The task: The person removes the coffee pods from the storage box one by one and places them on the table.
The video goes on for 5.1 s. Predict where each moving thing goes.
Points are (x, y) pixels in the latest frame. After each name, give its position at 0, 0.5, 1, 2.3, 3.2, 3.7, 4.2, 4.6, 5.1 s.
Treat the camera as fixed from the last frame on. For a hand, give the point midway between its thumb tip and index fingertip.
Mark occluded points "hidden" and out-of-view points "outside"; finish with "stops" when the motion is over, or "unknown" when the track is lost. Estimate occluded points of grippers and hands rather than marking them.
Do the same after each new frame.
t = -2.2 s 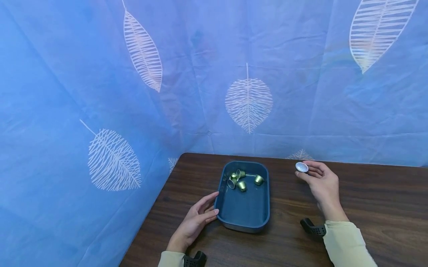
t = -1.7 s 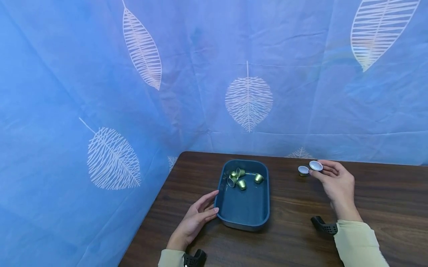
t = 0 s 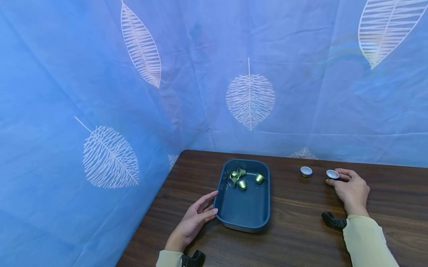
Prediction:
green-gold coffee pod: (242, 185) (242, 185) (242, 185) (242, 185) (242, 185) (242, 185) (241, 183) (240, 183) (236, 179)
right hand: (337, 174) (342, 168) (347, 153) (273, 146) (243, 161) (243, 173) (243, 178) stops

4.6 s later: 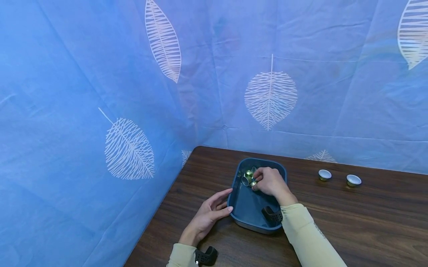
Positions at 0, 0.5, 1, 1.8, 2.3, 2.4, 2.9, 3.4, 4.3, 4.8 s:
green-gold coffee pod: (254, 185) (250, 179) (249, 177) (248, 176) (247, 176) (247, 176) (248, 175) (252, 169) (279, 162) (303, 165)
right hand: (258, 183) (255, 181) (253, 176) (252, 176) (251, 176) (251, 176) (252, 175) (255, 169) (281, 162) (306, 165)

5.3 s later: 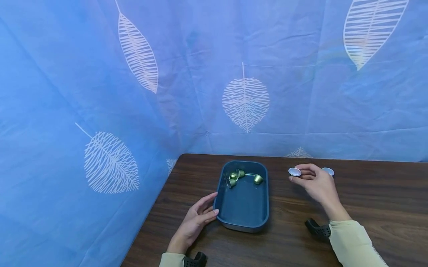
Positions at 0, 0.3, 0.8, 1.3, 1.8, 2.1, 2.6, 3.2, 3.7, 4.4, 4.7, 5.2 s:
green-gold coffee pod: (295, 173) (300, 179) (300, 187) stops
right hand: (298, 172) (302, 178) (303, 187) (303, 191) (304, 192) (304, 191) (303, 191) (306, 184) (320, 166) (298, 162) (288, 161) (269, 157)

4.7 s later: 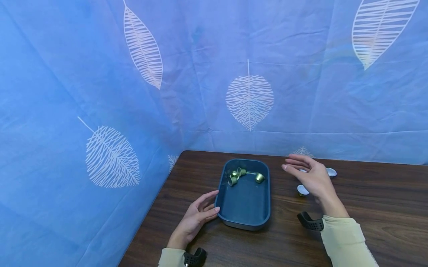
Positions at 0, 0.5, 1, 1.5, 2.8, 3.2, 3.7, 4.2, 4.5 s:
right hand: (292, 160) (272, 156) (250, 148) (240, 153) (228, 170) stops

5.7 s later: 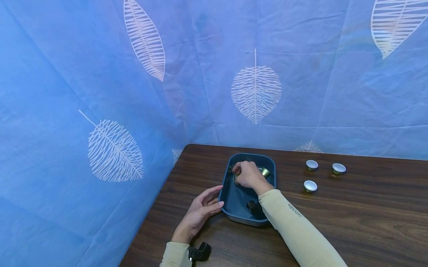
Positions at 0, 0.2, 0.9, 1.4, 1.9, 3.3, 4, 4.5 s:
green-gold coffee pod: (237, 179) (237, 179) (234, 174) (234, 170) (234, 171) (233, 171) (235, 164) (251, 162)
right hand: (239, 176) (239, 177) (238, 173) (238, 169) (237, 171) (237, 170) (238, 164) (254, 161)

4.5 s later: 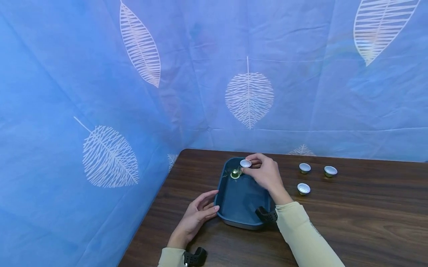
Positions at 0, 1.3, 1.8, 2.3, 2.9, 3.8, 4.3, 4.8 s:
green-gold coffee pod: (245, 165) (331, 173) (343, 187) (336, 193) (334, 196) stops
right hand: (249, 164) (334, 173) (345, 184) (338, 192) (336, 196) (336, 195) (340, 184) (340, 175)

